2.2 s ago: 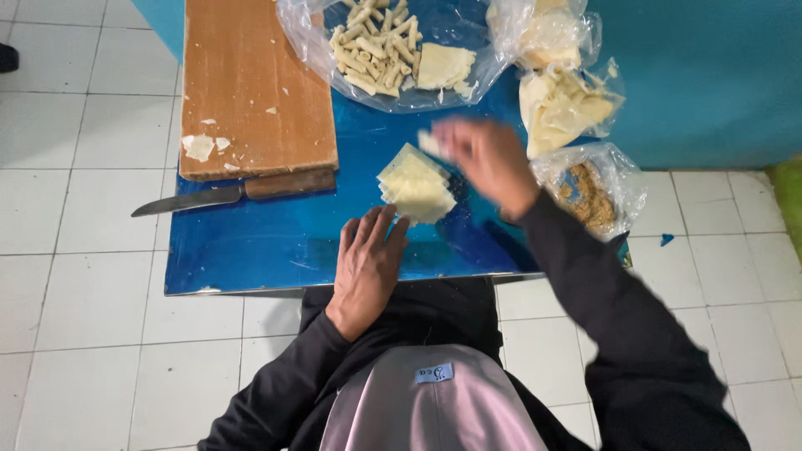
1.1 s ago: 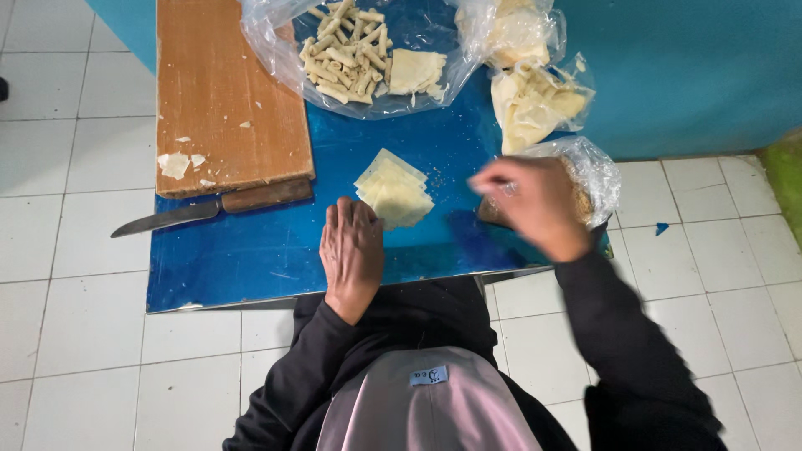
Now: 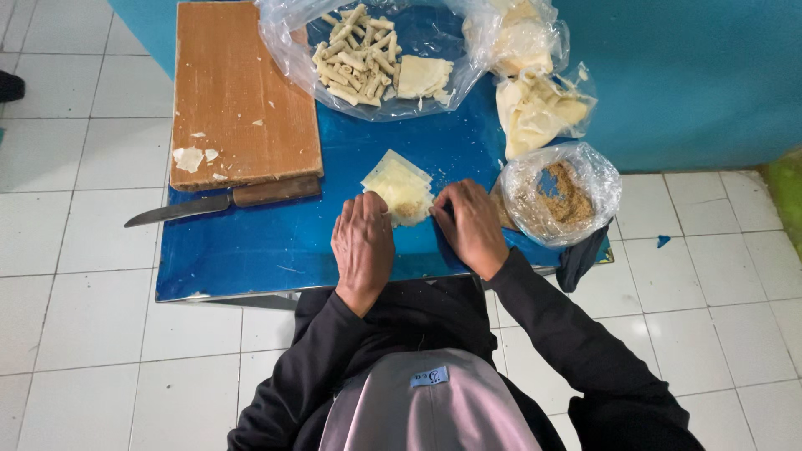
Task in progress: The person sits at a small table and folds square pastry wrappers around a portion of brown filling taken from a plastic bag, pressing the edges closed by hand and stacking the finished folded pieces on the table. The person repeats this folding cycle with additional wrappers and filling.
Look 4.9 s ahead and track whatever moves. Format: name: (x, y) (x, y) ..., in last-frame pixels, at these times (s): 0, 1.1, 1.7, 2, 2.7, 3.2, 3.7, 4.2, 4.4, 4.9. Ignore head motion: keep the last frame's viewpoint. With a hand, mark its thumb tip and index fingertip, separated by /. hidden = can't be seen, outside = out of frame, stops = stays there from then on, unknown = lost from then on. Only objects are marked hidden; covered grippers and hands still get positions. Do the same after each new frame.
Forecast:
left hand: (387, 216)/(380, 213) (402, 222)/(401, 208) (399, 214)/(396, 209) (396, 205)/(395, 205) (396, 206)/(394, 206) (393, 239)/(390, 209) (400, 238)/(400, 210) (392, 233)/(393, 211) (392, 226)/(392, 209) (385, 214)/(372, 196)
right hand: (435, 210)/(443, 203) (419, 200)/(421, 195) (412, 211)/(413, 201) (410, 208)/(411, 200) (412, 210)/(411, 201) (427, 214)/(405, 183) (411, 186)/(404, 179) (468, 35)/(458, 26) (568, 157)/(563, 165) (557, 204)/(549, 196)

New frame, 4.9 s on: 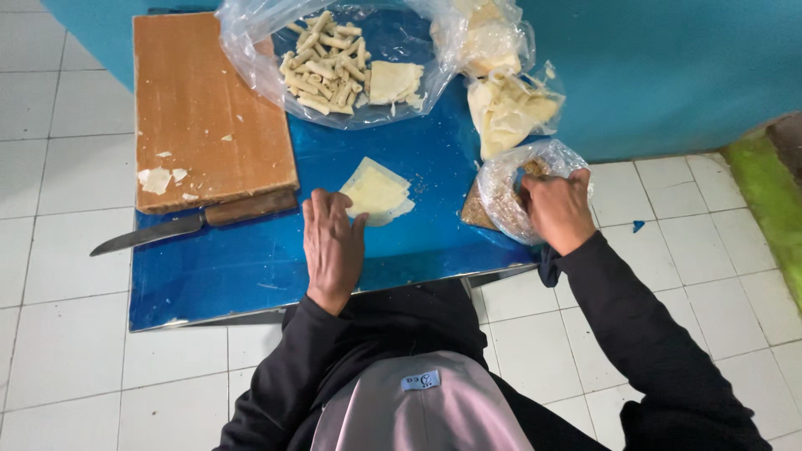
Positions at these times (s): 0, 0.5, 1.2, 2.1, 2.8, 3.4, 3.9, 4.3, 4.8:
square pastry wrapper: (376, 192) (376, 192) (379, 192) (382, 195) (381, 197) (377, 193) (375, 192) (371, 181) (375, 175)
left hand: (364, 220)/(349, 204) (356, 198)/(354, 188) (372, 222)/(368, 192) (365, 214)/(380, 193) (373, 198)/(373, 199) (378, 205)/(371, 194) (368, 208)/(368, 189) (375, 235)/(371, 206) (372, 236)/(372, 206)
right hand: (533, 198)/(525, 191) (393, 193)/(395, 190) (436, 219)/(401, 203) (394, 219)/(392, 206) (389, 208)/(387, 202) (385, 203)/(389, 200) (388, 200)/(384, 195) (399, 187)/(373, 161) (379, 178)/(373, 177)

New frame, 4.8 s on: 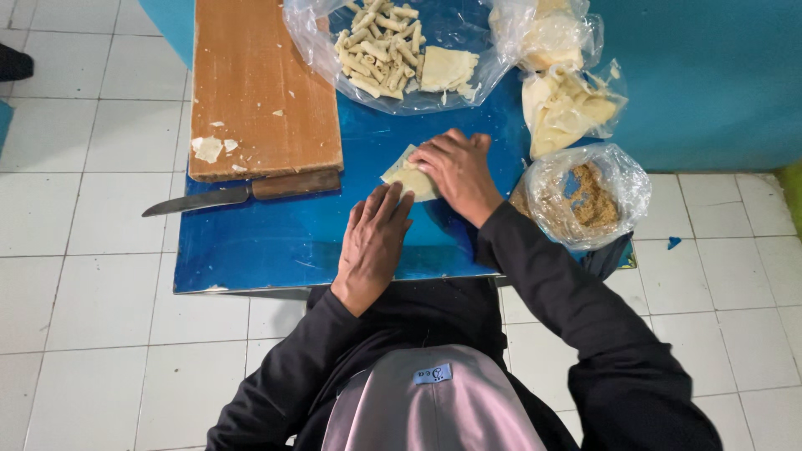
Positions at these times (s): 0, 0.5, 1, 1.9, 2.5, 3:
square pastry wrapper: (409, 180) (409, 180) (409, 180) (409, 180) (423, 174) (422, 174)
left hand: (407, 224)/(410, 194) (405, 218)/(405, 195) (396, 199)/(384, 186) (395, 181)/(396, 166) (401, 189)/(405, 164) (410, 204)/(419, 170)
right hand: (419, 166)/(413, 165) (560, 113)/(562, 125) (564, 198)/(559, 192) (422, 184)/(410, 178) (472, 195)/(452, 178) (442, 180)/(448, 176)

